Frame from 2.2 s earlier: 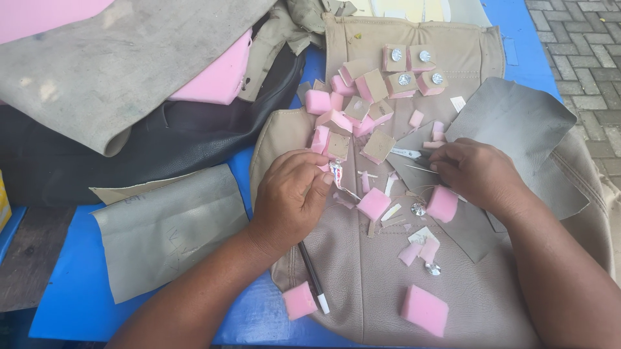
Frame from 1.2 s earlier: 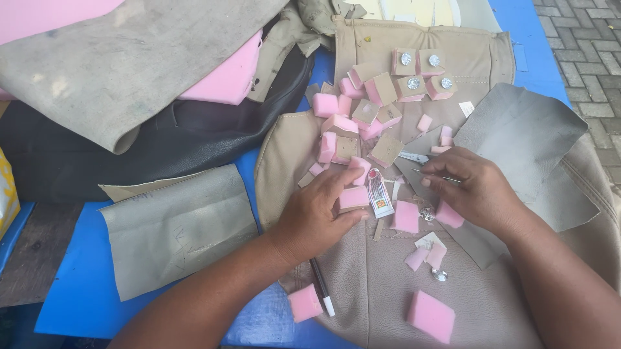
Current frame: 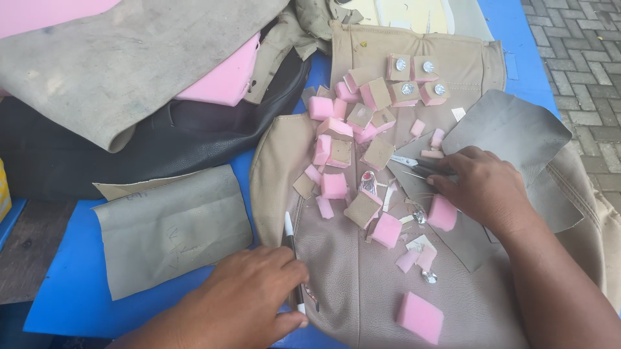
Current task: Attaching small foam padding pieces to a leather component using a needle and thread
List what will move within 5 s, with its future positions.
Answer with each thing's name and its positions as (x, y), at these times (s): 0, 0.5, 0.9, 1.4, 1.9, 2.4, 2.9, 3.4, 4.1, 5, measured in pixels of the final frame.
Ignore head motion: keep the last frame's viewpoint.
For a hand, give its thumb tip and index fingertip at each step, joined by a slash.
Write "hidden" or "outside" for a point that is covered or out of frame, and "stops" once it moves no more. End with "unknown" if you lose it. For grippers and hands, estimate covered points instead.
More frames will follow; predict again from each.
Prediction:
needle with thread: (414, 175) (414, 175) (414, 175) (442, 160) (480, 138) (534, 107) (464, 171) (421, 210) (421, 206) (429, 200)
pink foam square: (284, 318) (272, 330) (357, 188) (370, 252) (384, 328) stops
pink foam block: (386, 230) (386, 230) (386, 230) (393, 231) (396, 223) (395, 234) (398, 225) (378, 185) (388, 248) (388, 248)
left hand: (302, 318)/(296, 289) (281, 344)/(305, 304) (358, 164)/(371, 164) (375, 243)/(400, 238) (397, 272)/(416, 262) (387, 237)/(392, 222) (390, 227)/(392, 216) (364, 169)/(380, 171) (336, 151)/(343, 134) (373, 103)/(358, 84)
right hand: (435, 180)/(440, 172) (441, 180)/(440, 169) (444, 178)/(440, 163) (442, 168)/(440, 165) (434, 165)/(439, 167) (523, 159)/(532, 124) (578, 184)/(588, 169) (425, 218)/(423, 210) (432, 214)/(424, 214) (427, 206)/(422, 197)

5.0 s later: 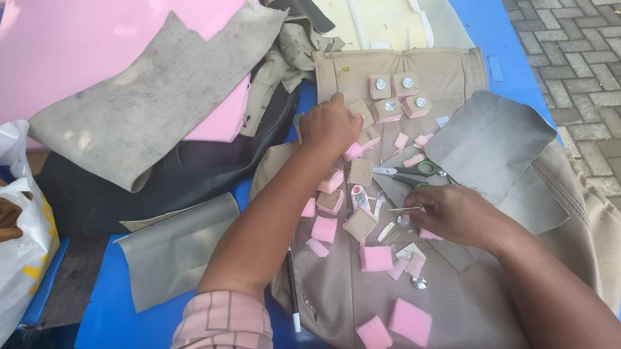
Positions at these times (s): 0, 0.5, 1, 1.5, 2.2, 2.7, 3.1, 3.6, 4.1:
needle with thread: (407, 208) (427, 171) (415, 192) hidden hidden hidden hidden (401, 201) (392, 199)
foam pad with tan leather backing: (360, 113) (395, 166) (395, 191) (392, 190) (387, 188) (388, 195) (390, 189) (369, 183) (369, 185)
left hand: (356, 121)/(342, 104) (390, 178)/(384, 134) (398, 209)/(378, 155) (385, 207)/(380, 162) (379, 195)/(381, 168) (394, 212)/(398, 180) (392, 199)/(390, 171) (371, 191)/(363, 181) (369, 189)/(366, 178)
right hand: (410, 213)/(407, 204) (433, 173)/(434, 165) (403, 202)/(403, 178) (392, 214)/(390, 182) (387, 205)/(388, 181) (390, 201)/(393, 193) (397, 200)/(393, 190) (423, 197)/(409, 193) (402, 207)/(398, 202)

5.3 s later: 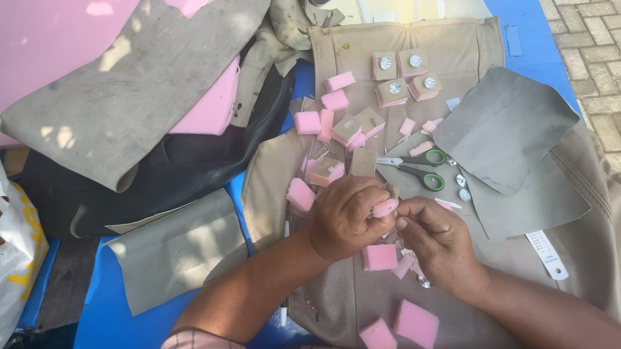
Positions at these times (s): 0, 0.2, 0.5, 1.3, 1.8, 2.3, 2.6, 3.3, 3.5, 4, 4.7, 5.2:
needle with thread: hidden hidden hidden (388, 179) (394, 178) (420, 172) (458, 136) (534, 99) (545, 97) (425, 165) (405, 176) (395, 195)
foam pad with tan leather backing: (385, 207) (385, 207) (384, 207) (377, 184) (381, 190) (394, 209) (398, 218) (380, 209) (367, 193) (387, 181) (379, 176) (373, 178)
left hand: (384, 197)/(383, 195) (385, 196)/(383, 195) (384, 198)/(383, 196) (371, 180)/(376, 174) (378, 190)/(388, 182) (391, 210)/(401, 204) (394, 224)/(404, 217) (375, 219)/(388, 214) (374, 205)/(377, 201) (388, 195)/(384, 184) (369, 184)/(375, 176) (366, 181)/(376, 156)
right hand: (399, 221)/(393, 218) (399, 220)/(392, 218) (398, 221)/(391, 218) (398, 201)/(394, 203) (400, 189)/(401, 191) (420, 160)/(415, 171) (458, 142)/(449, 152) (536, 109)/(531, 128) (547, 111)/(540, 125) (441, 167)/(442, 168) (395, 184)/(388, 177) (399, 211)/(404, 187)

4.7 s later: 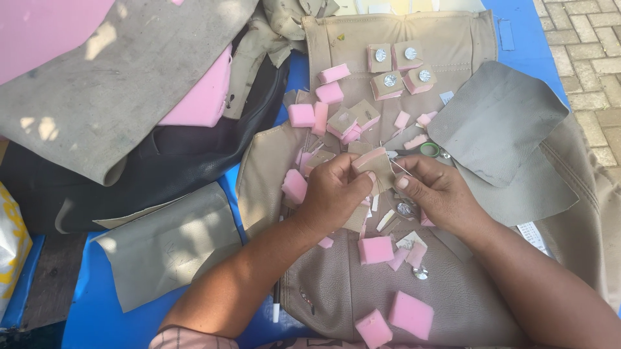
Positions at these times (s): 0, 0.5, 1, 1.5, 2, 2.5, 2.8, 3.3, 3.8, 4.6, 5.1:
needle with thread: (400, 168) (389, 188) (386, 185) (383, 181) (382, 182) (385, 186) (387, 190) (392, 199) (382, 166) (344, 167) (351, 170)
foam pad with tan leather backing: (374, 168) (368, 170) (364, 176) (364, 181) hidden hidden hidden hidden hidden (343, 186) (343, 186)
shiny crystal button: (405, 208) (405, 208) (405, 208) (399, 207) (407, 208) (399, 205) (395, 198) (403, 200) (374, 164) (332, 165) (336, 170)
left hand: (364, 176)/(369, 168) (361, 173)/(371, 148) (363, 173)/(368, 173) (363, 168)/(360, 174) (356, 172)/(361, 169) (353, 171)/(372, 163) (362, 183)/(378, 155) (383, 203)/(405, 189) (375, 183)/(376, 152) (337, 174)/(336, 154) (338, 178)/(341, 161)
right hand: (390, 176)/(382, 169) (394, 203)/(398, 179) (412, 211)/(404, 205) (408, 211)/(403, 208) (415, 212)/(401, 205) (409, 204)/(405, 191) (405, 200)/(405, 188) (420, 203)/(435, 201) (392, 175)/(398, 167) (343, 192)/(336, 193) (358, 169)/(356, 169)

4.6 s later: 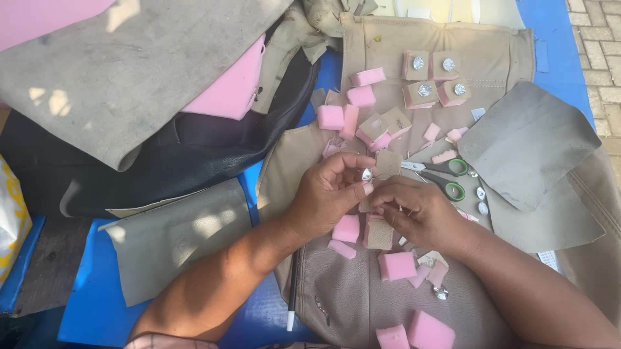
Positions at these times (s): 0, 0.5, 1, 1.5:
shiny crystal button: (367, 175) (370, 181) (372, 186) (374, 187)
left hand: (370, 185)/(370, 164) (371, 189)/(375, 171) (373, 194)/(378, 175) (376, 195)/(380, 176)
right hand: (375, 205)/(368, 205) (391, 181)/(389, 182) (384, 186)/(387, 187) (385, 189)/(384, 190)

